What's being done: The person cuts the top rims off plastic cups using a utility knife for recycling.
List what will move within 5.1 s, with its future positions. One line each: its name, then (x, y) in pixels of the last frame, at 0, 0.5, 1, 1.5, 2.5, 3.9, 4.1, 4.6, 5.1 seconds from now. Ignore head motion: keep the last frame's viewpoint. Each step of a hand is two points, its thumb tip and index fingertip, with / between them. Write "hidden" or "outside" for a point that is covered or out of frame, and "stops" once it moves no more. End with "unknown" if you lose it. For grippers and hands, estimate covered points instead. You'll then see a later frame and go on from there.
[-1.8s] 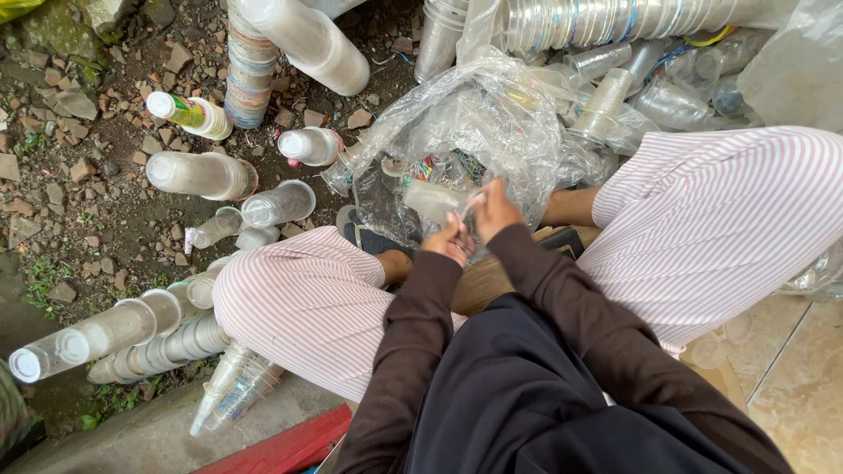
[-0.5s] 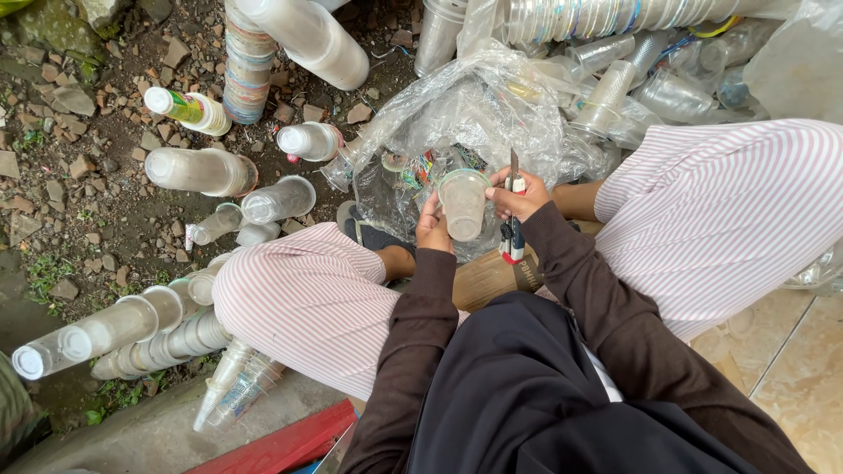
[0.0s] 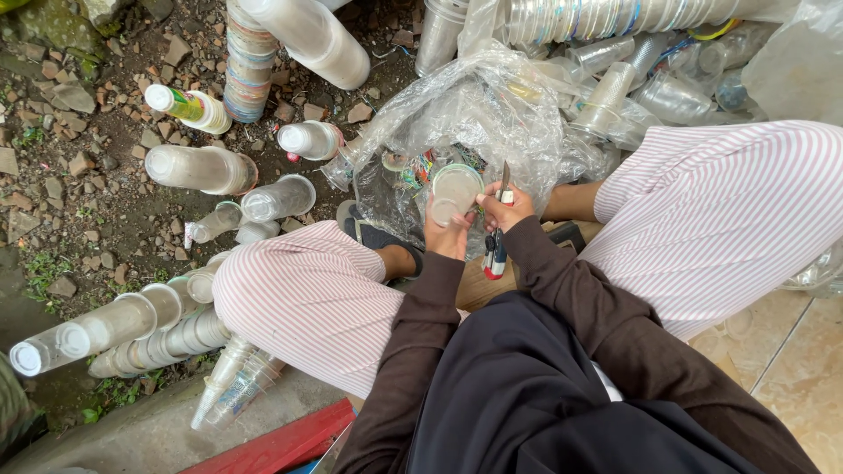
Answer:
red and white utility knife: (499, 224) (484, 219) (470, 216) (465, 208) (508, 219) (471, 206) (473, 206) (484, 210) (482, 204)
clear plastic cup with green rim: (453, 194) (424, 188) (421, 180) (424, 191) (458, 178) (426, 190) stops
left hand: (467, 213)/(435, 192) (450, 197)/(428, 193) (432, 196)/(422, 196) (436, 205)/(440, 208) (460, 200)/(444, 190) (434, 183)/(435, 178) (436, 188)/(432, 185) (446, 191)/(426, 187) (460, 194)/(435, 186)
right hand: (480, 197)/(485, 195) (454, 215)/(464, 197) (456, 219)/(468, 209) (453, 211)/(467, 204) (487, 177)/(490, 180) (458, 209)/(461, 196) (455, 211)/(460, 195) (460, 210)/(470, 194) (473, 199)/(468, 191)

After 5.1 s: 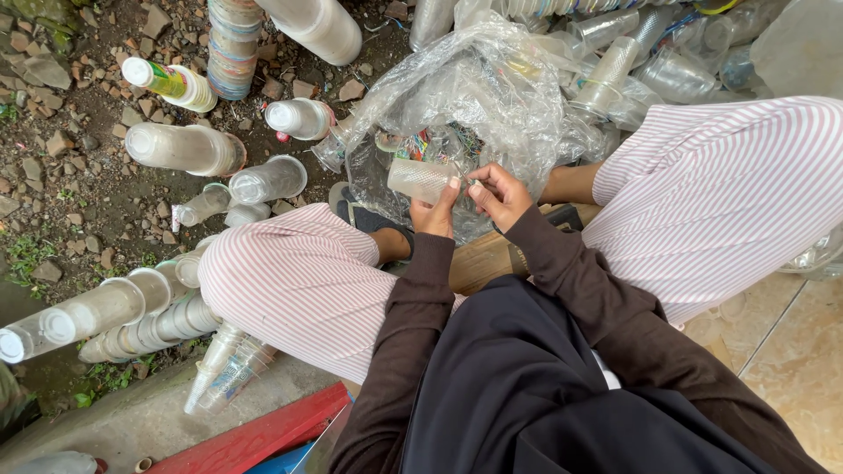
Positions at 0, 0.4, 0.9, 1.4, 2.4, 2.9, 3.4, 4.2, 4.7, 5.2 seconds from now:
red and white utility knife: (482, 192) (474, 198) (465, 189) (509, 201) (507, 196) (508, 184) (515, 212) (513, 193) (504, 194) (665, 63)
clear plastic cup with green rim: (423, 182) (415, 183) (417, 182) (436, 186) (459, 178) (455, 182) (457, 189) (191, 407) (222, 389) (239, 390)
left hand: (459, 182)/(434, 174) (437, 179)/(427, 180) (438, 187)/(424, 181) (427, 178)/(450, 178) (427, 173)/(452, 183) (444, 194)/(431, 165) (424, 164)/(434, 160) (171, 411)/(155, 419) (225, 375)/(198, 405) (211, 355)/(154, 378)
right hand: (473, 187)/(468, 179) (457, 204)/(462, 189) (449, 192)/(459, 185) (496, 148)/(493, 157) (485, 179)/(490, 172) (485, 179)/(485, 173) (497, 187)/(498, 183) (496, 155)/(498, 151) (487, 165)/(488, 155) (685, 23)/(674, 28)

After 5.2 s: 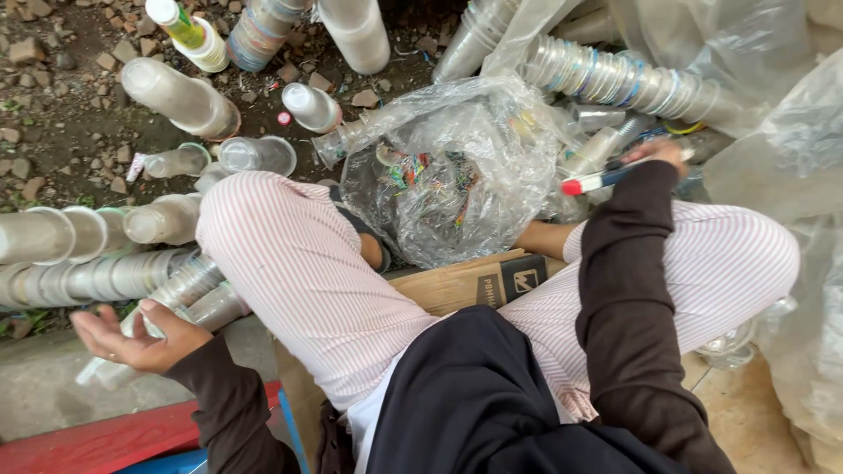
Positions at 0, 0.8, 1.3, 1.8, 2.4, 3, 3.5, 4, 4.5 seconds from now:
red and white utility knife: (619, 172) (592, 185) (592, 161) (604, 161) (523, 245) (530, 239) (524, 213) (492, 222) (477, 232)
clear plastic cup with blue-green rim: (589, 155) (589, 155) (621, 117) (681, 83) (498, 177) (483, 211) (494, 217) (449, 192) (426, 192)
left hand: (149, 309)/(75, 314) (466, 224)/(457, 198) (465, 223)/(459, 201) (468, 224)/(463, 204) (469, 215)/(468, 202) (460, 214)/(454, 221) (467, 220)/(457, 208) (429, 208)/(420, 198) (438, 212)/(428, 210)
right hand: (638, 148)/(630, 149) (632, 145)/(644, 139) (625, 131)/(622, 132) (659, 119)/(654, 132) (508, 205)/(512, 207) (510, 201)/(508, 205) (497, 210)/(500, 204) (484, 223)/(490, 207) (465, 236)/(471, 222)

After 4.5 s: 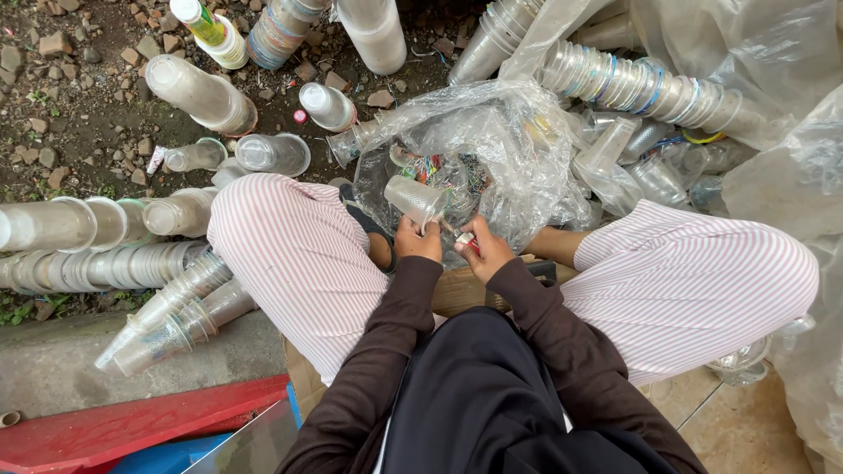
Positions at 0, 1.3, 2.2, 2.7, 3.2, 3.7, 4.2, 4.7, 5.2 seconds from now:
red and white utility knife: (468, 242) (481, 244) (470, 249) (470, 248) (484, 247) (497, 236) (478, 233) (504, 239) (501, 240)
clear plastic cup with blue-green rim: (416, 201) (416, 210) (424, 203) (423, 202) (427, 210) (426, 211) (428, 208) (434, 219) (453, 218)
left hand: (432, 219)/(423, 216) (426, 235)/(426, 248) (430, 219)/(435, 234) (425, 218)/(428, 228) (431, 229)/(425, 237) (433, 230)/(430, 244) (431, 226)/(429, 238) (435, 237)/(433, 249) (455, 235)/(455, 252)
right hand: (455, 246)/(463, 232) (457, 245)/(463, 231) (455, 242)/(445, 220) (457, 250)/(459, 220) (462, 247)/(464, 234) (467, 235)/(471, 222) (471, 228)/(464, 218) (470, 232)/(475, 213) (477, 229)/(484, 230)

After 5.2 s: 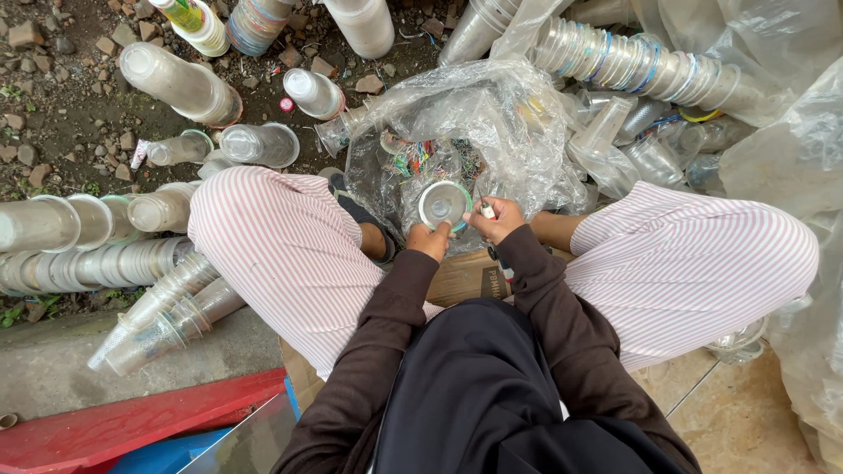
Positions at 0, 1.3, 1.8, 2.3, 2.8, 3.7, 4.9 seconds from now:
red and white utility knife: (493, 226) (457, 227) (471, 218) (468, 221) (485, 225) (472, 232) (501, 215)
clear plastic cup with blue-green rim: (444, 205) (425, 217) (433, 210) (433, 215) (442, 220) (428, 216) (439, 208)
left hand: (447, 223)/(448, 240) (434, 222)/(435, 232) (438, 223)/(438, 222) (435, 225)/(441, 229) (450, 227)/(438, 228) (434, 226)/(433, 235) (449, 234)/(456, 225)
right hand: (468, 216)/(476, 217) (449, 227)/(450, 217) (468, 212)/(464, 202) (456, 224)/(458, 212) (479, 201)/(473, 197) (450, 232)/(454, 216) (488, 197)/(481, 199)

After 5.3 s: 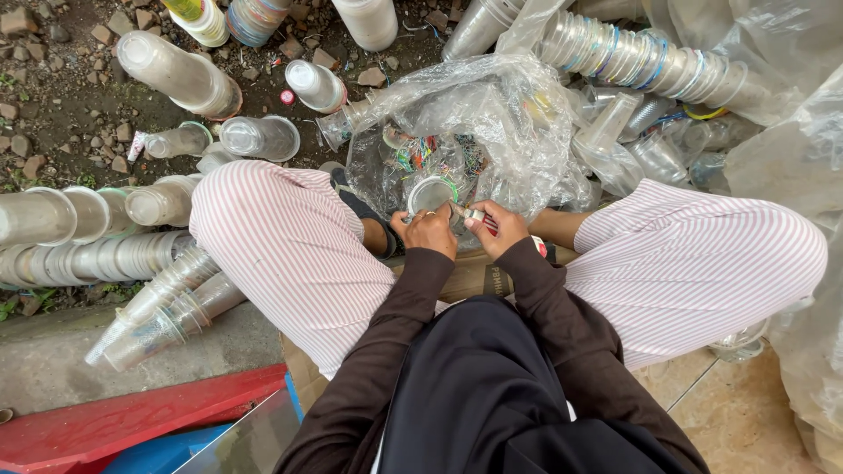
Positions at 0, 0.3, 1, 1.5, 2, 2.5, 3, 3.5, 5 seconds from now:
red and white utility knife: (485, 221) (482, 220) (508, 216) (494, 215) (477, 227) (514, 208) (504, 209) (504, 217) (510, 219)
clear plastic cup with blue-green rim: (432, 200) (434, 206) (471, 191) (448, 190) (418, 187) (429, 193) (452, 199) (457, 199) (465, 199)
left hand: (441, 223)/(448, 210) (440, 224)/(448, 222) (468, 219)/(480, 205) (450, 209)/(457, 214) (433, 203)/(440, 214) (440, 213)/(443, 224) (451, 218)/(449, 233) (471, 223)/(468, 207) (461, 228)/(476, 217)
right hand: (467, 223)/(469, 212) (464, 217)/(467, 209) (488, 196)/(498, 201) (467, 210)/(478, 206) (457, 224)/(464, 213) (490, 197)/(493, 195) (481, 202)/(486, 191) (483, 203)/(488, 200) (491, 195)/(495, 198)

